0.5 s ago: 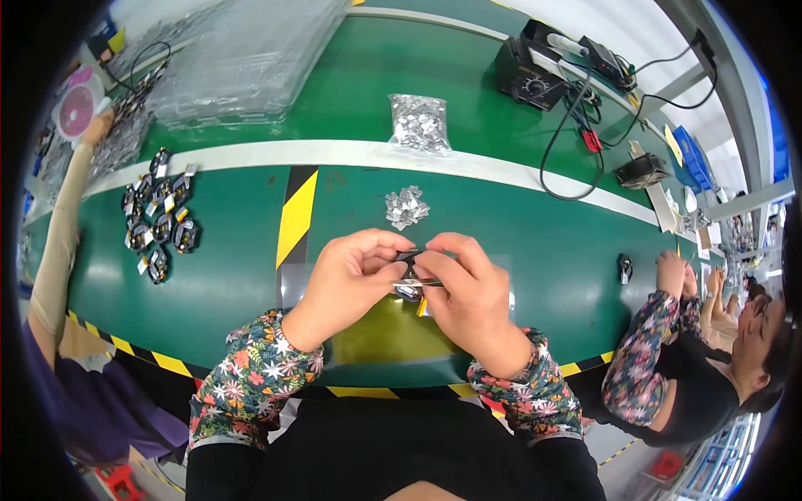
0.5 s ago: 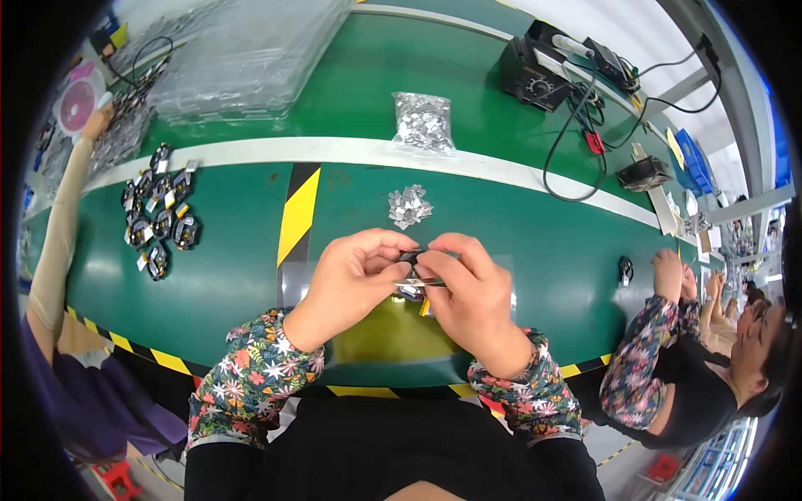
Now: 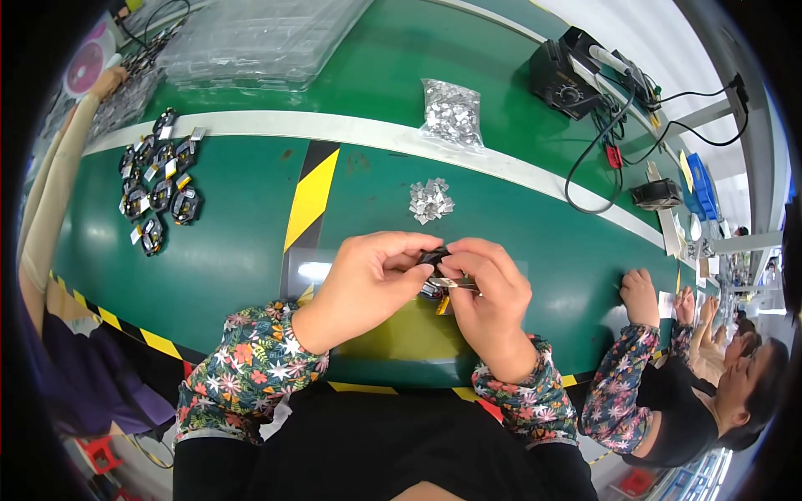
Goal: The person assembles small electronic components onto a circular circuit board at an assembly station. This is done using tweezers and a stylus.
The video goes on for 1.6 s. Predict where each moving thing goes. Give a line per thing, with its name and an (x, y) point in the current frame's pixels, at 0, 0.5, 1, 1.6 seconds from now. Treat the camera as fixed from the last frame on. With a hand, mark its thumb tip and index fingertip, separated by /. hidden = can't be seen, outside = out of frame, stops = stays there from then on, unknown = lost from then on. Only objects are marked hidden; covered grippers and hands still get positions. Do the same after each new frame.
metal tweezers: (455, 283) (453, 289) (451, 302) (452, 290)
left hand: (428, 275)/(445, 243) (428, 278)/(446, 249) (433, 260)/(440, 257) (430, 281)/(441, 269)
right hand: (462, 271)/(458, 258) (461, 274)/(455, 265) (447, 277)/(449, 276) (446, 275)/(450, 272)

